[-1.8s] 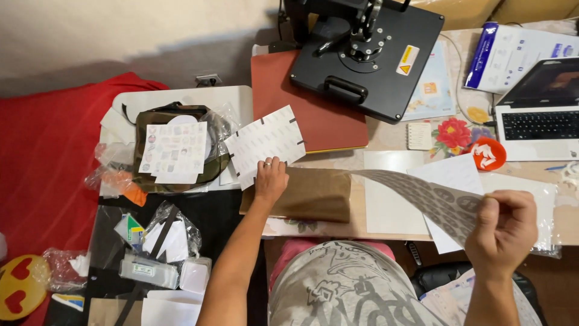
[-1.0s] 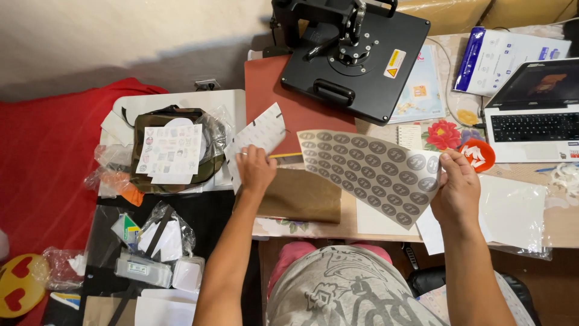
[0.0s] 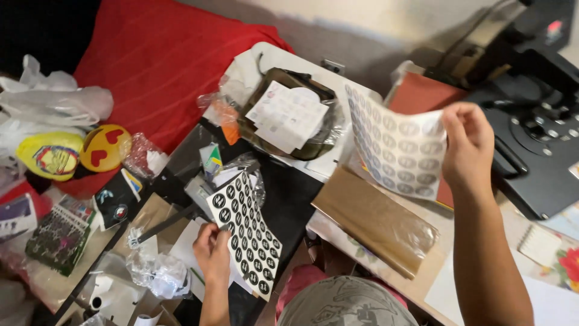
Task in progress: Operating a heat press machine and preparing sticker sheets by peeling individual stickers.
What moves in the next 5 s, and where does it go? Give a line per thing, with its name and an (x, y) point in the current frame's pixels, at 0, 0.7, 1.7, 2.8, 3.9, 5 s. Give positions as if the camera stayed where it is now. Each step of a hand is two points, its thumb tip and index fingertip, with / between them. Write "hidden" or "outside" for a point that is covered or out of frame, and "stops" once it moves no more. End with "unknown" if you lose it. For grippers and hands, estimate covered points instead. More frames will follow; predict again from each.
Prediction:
sheet of round black logo stickers: (245, 235) (210, 229) (320, 198) (389, 225) (412, 204) (408, 191)
sheet with faded grey round logos: (396, 149) (330, 99) (263, 119) stops
left hand: (228, 233)/(226, 237) (194, 238)/(196, 238) (283, 194)/(286, 184) (391, 192)/(376, 195) (411, 176)/(399, 176) (418, 149)/(410, 153)
right hand: (446, 113)/(449, 120) (347, 125)/(347, 131) (368, 141)/(364, 139) (479, 215)/(469, 208) (471, 144)/(471, 151) (432, 182)/(444, 178)

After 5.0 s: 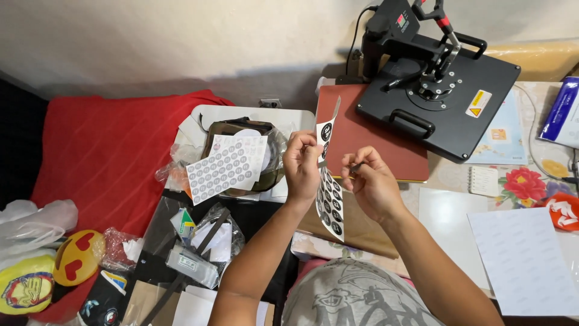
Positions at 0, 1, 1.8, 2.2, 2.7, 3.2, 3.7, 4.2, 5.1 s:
sheet of round black logo stickers: (327, 181) (327, 178) (349, 179) (401, 175) (447, 148) (412, 128) (416, 142) (416, 138) (403, 127)
left hand: (320, 146)/(315, 151) (303, 159)/(301, 159) (319, 175)/(319, 172) (373, 158)/(371, 158) (419, 142)/(413, 148) (414, 134)/(409, 139) (412, 127)/(409, 132) (371, 104)/(368, 112) (340, 89)/(336, 93)
right hand: (352, 167)/(357, 160) (468, 200)/(472, 202) (557, 183)/(549, 175) (494, 166)/(493, 153) (416, 168)/(422, 160) (427, 162)/(420, 167) (419, 190)/(415, 191) (481, 172)/(491, 162) (443, 158)/(452, 147)

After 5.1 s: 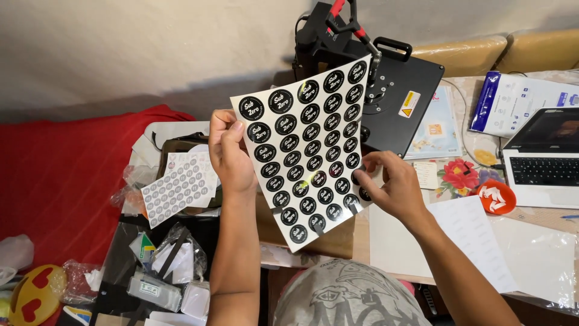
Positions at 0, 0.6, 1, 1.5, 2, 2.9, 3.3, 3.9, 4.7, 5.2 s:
sheet of round black logo stickers: (309, 149) (310, 154) (308, 151) (309, 147) (296, 119) (318, 136) (312, 128) (347, 188) (333, 193) (334, 201)
left hand: (237, 121)/(236, 125) (224, 130)/(224, 131) (225, 124)/(225, 125) (224, 115)/(225, 119) (211, 119)/(211, 124) (222, 130)/(221, 132) (220, 113)/(222, 117) (283, 177)/(276, 174) (329, 198)/(329, 199) (329, 194)/(328, 199)
right hand: (355, 172)/(363, 160) (363, 170)/(351, 168) (363, 178)/(360, 181) (361, 193)/(360, 194) (364, 199)/(362, 198) (374, 203)/(371, 178) (379, 198)/(377, 203) (376, 193)/(368, 195) (352, 197)/(348, 206) (356, 202)/(353, 212)

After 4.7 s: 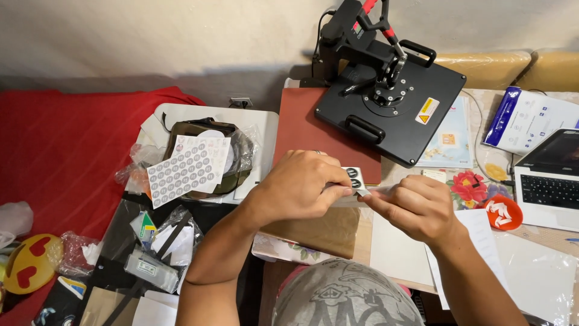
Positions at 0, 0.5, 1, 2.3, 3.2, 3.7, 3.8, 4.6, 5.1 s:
sheet of round black logo stickers: (353, 186) (352, 193) (348, 199) (342, 166) (354, 223) (373, 227) (372, 232) (373, 229) (374, 234)
left hand: (349, 190)/(347, 191) (348, 187)/(346, 192) (346, 183)/(347, 187) (337, 155)/(336, 152) (367, 195)/(352, 167) (385, 182)/(385, 178) (387, 179)/(387, 177) (388, 175)/(386, 177) (392, 177)/(390, 178)
right hand: (374, 191)/(368, 200) (377, 197)/(372, 206) (379, 201)/(370, 204) (396, 193)/(395, 192) (410, 190)/(404, 193) (404, 186)/(416, 176) (398, 191)/(405, 178) (396, 188)/(402, 166) (409, 179)/(405, 172)

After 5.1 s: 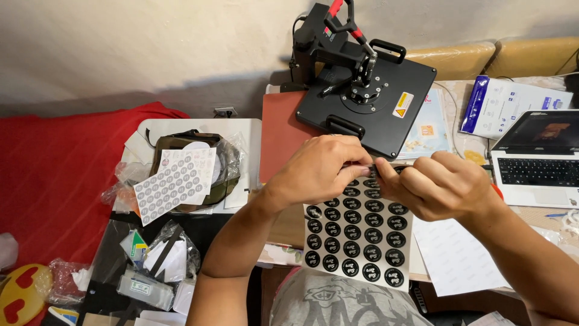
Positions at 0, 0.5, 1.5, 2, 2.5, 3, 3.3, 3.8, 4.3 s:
sheet of round black logo stickers: (356, 225) (358, 199) (339, 201) (334, 199) (332, 200) (336, 190) (337, 194) (343, 196) (328, 196)
left hand: (368, 168)/(367, 170) (361, 163)/(370, 171) (355, 197)/(350, 197) (347, 201)/(343, 201) (327, 194)/(331, 193) (303, 141)/(304, 144) (307, 137)/(309, 136) (317, 140)/(321, 138) (312, 138)/(321, 133)
right hand: (383, 168)/(378, 161) (391, 166)/(401, 181) (374, 186)/(373, 195) (366, 184)/(365, 193) (404, 157)/(396, 161) (419, 165)/(422, 166) (401, 158)/(416, 171) (354, 152)/(372, 142) (373, 161)/(365, 157)

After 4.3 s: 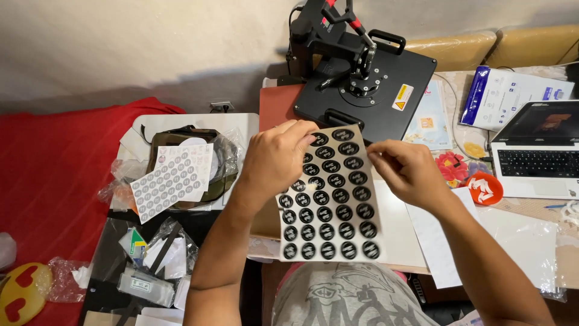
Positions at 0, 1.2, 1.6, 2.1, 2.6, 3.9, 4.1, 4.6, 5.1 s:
sheet of round black logo stickers: (327, 195) (336, 179) (333, 178) (336, 183) (355, 187) (281, 199) (274, 208) (202, 222) outside
left hand: (311, 136)/(320, 130) (344, 180)/(343, 186) (346, 184)/(343, 184) (345, 191)/(341, 190) (336, 185)/(347, 186) (240, 208)/(241, 210) (232, 208)/(235, 211) (156, 248)/(150, 247) outside
right hand: (373, 157)/(365, 153) (361, 181)/(360, 186) (360, 174)/(356, 179) (358, 178)/(353, 184) (433, 167)/(430, 169) (469, 155)/(465, 159) (463, 156)/(463, 157) (373, 183)/(371, 184) (328, 223)/(338, 235)

